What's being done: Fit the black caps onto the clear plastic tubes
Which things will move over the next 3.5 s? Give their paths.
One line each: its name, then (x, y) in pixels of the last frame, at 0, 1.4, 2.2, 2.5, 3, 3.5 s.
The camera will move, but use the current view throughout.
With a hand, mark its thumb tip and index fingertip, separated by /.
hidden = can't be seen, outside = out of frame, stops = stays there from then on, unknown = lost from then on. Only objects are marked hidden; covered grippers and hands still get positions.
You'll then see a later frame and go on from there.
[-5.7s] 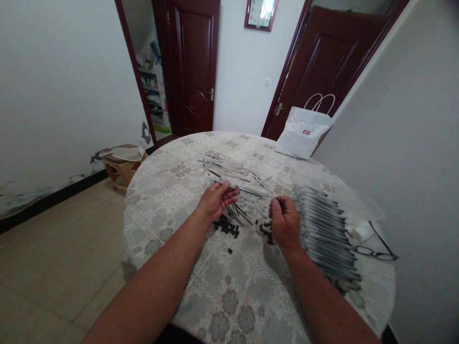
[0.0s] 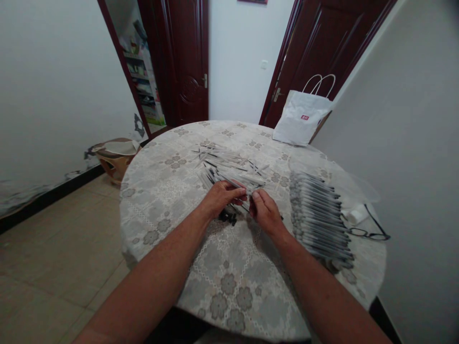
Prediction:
clear plastic pen tube: (231, 183) (256, 175) (241, 180) (242, 180) (239, 184) (237, 185)
left hand: (247, 191)/(246, 190) (241, 201)/(241, 200) (223, 172)/(224, 170) (226, 173)/(227, 172) (225, 172)/(225, 168) (226, 173)/(227, 171)

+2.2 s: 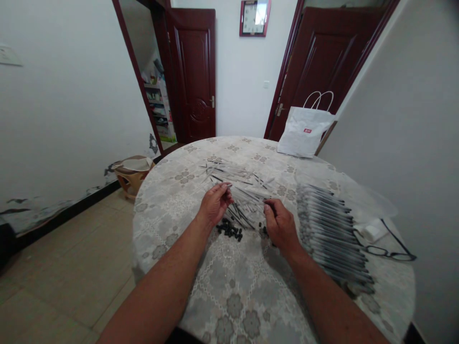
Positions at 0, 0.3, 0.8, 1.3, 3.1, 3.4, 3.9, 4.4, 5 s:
clear plastic pen tube: (247, 194) (247, 194) (244, 198) (243, 199) (323, 194) (319, 192) hidden hidden hidden
thin black pen refill: hidden hidden hidden hidden (219, 180) (220, 181) (219, 182) (217, 183) (232, 198)
clear plastic pen tube: hidden hidden hidden hidden hidden hidden hidden (244, 199) (255, 203)
left hand: (228, 186)/(230, 185) (232, 187)/(233, 186) (230, 186)/(231, 182) (232, 187)/(233, 185) (231, 188)/(229, 187) (227, 187)/(226, 185) (224, 187)/(224, 185) (223, 186)/(224, 186) (249, 204)/(250, 203)
right hand: (267, 207)/(263, 204) (266, 207)/(261, 205) (260, 211)/(257, 207) (257, 213)/(253, 210) (339, 203)/(335, 200) (337, 201)/(331, 198) (258, 209)/(255, 205) (251, 204)/(253, 205) (256, 208)/(254, 208)

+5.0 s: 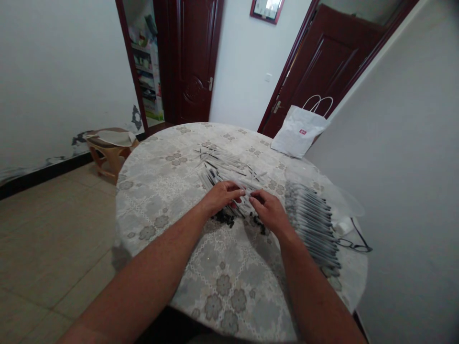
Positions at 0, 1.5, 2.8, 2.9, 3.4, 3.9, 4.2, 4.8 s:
thin black pen refill: (229, 185) (244, 192) (228, 177) (230, 178) (229, 182) (234, 183) stops
clear plastic pen tube: (251, 193) (244, 192) (228, 177) (230, 178) (229, 182) (234, 183) stops
black pen tip cap: hidden hidden hidden hidden (250, 209) (254, 194) stops
left hand: (247, 193)/(246, 192) (230, 173)/(227, 177) (225, 173)/(227, 174) (227, 175)/(228, 176) (231, 177)/(229, 178) (242, 186)/(239, 184) (242, 187)/(239, 185) (244, 189)/(242, 188)
right hand: (252, 198)/(249, 198) (253, 207)/(254, 210) (260, 212)/(256, 211) (258, 213)/(253, 210) (252, 212)/(251, 213) (253, 197)/(252, 196) stops

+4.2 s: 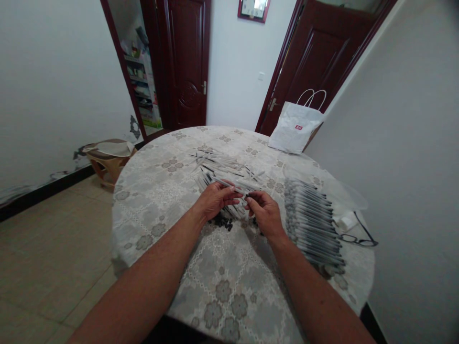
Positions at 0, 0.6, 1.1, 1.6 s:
right hand: (248, 198)/(249, 196) (249, 199)/(249, 197) (255, 194)/(248, 201) (254, 196)/(248, 206)

